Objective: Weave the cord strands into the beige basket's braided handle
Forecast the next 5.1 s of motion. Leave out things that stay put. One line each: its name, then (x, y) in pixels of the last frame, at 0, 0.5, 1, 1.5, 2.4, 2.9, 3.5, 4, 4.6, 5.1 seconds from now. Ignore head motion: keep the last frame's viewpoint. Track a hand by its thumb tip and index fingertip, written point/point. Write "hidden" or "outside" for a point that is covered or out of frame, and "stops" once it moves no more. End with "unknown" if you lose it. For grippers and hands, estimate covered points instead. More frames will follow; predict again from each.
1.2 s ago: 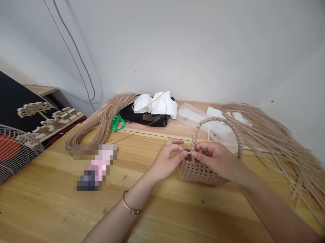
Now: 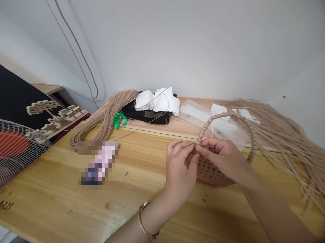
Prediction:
beige woven basket with braided handle: (212, 167) (212, 169) (214, 168) (214, 170) (217, 166) (218, 168) (216, 169) (214, 170) (215, 171) (216, 173)
left hand: (195, 154)/(198, 147) (193, 155)/(197, 150) (192, 156)/(197, 153) (190, 154)/(196, 153) (193, 150)/(192, 155) (196, 153)/(194, 155) (194, 157)/(193, 162) (196, 154)/(196, 155) (195, 153)/(195, 158) (194, 154)/(195, 160)
right hand: (197, 148)/(198, 154) (198, 156)/(197, 157) (205, 153)/(200, 158) (202, 152)/(204, 162) (199, 153)/(200, 159) (204, 153)/(204, 160) (203, 157)/(210, 167) (203, 158)/(211, 167) (203, 157)/(209, 169) (205, 159)/(207, 169)

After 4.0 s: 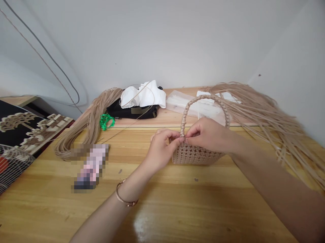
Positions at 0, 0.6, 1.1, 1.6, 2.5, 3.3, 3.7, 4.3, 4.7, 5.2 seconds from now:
left hand: (181, 139)/(182, 140) (180, 138)/(181, 143) (180, 139)/(181, 144) (182, 141)/(183, 143) (183, 143)/(183, 142) (190, 131)/(189, 133) (190, 133)/(182, 136) (188, 131)/(186, 133) (187, 134)/(184, 137) (186, 133)/(185, 138)
right hand: (187, 141)/(195, 148) (187, 140)/(194, 150) (189, 141)/(192, 150) (189, 141)/(189, 147) (191, 145)/(192, 151) stops

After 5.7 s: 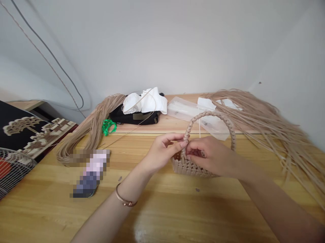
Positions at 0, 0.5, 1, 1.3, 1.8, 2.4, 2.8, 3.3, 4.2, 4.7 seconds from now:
left hand: (188, 143)/(187, 139) (191, 143)/(184, 146) (186, 142)/(190, 142) (186, 144)/(189, 144) (186, 144)/(186, 149) (190, 137)/(191, 138) (188, 133)/(192, 136) (198, 125)/(202, 130) (216, 121)/(216, 120) (191, 156)/(188, 154)
right hand: (191, 155)/(190, 162) (190, 155)/(190, 163) (190, 155)/(190, 161) (190, 155)/(190, 161) (190, 156)/(191, 162) (190, 158)/(189, 165) (190, 159)/(191, 169) (190, 159)/(195, 169) (194, 162)/(200, 171) (192, 157)/(195, 166)

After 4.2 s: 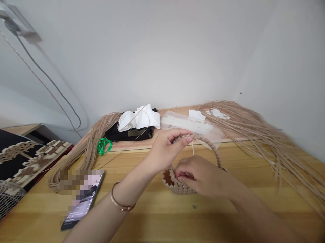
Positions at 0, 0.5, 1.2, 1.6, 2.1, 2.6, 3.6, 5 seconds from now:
beige woven basket with braided handle: (183, 184) (189, 179) (192, 178) (201, 178) (170, 212) (152, 213) (152, 217) (162, 220)
left hand: (195, 137)/(196, 136) (181, 171)/(178, 169) (178, 170)/(178, 166) (176, 171)/(180, 161) (147, 210)/(153, 194) (142, 221)/(148, 210) (144, 224)/(146, 227) (142, 231)/(141, 236)
right hand: (184, 177)/(190, 186) (182, 172)/(185, 181) (185, 170)/(186, 178) (223, 152)/(225, 143) (179, 161)/(174, 160) (158, 165)/(158, 168) (158, 185)/(154, 185) unknown

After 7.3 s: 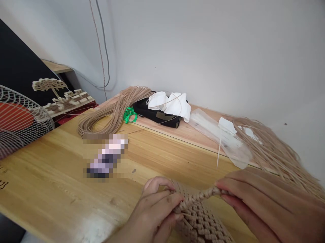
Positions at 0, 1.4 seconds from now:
left hand: (177, 213)/(186, 213) (183, 201)/(191, 205)
right hand: (245, 204)/(225, 205) (224, 200)/(210, 201)

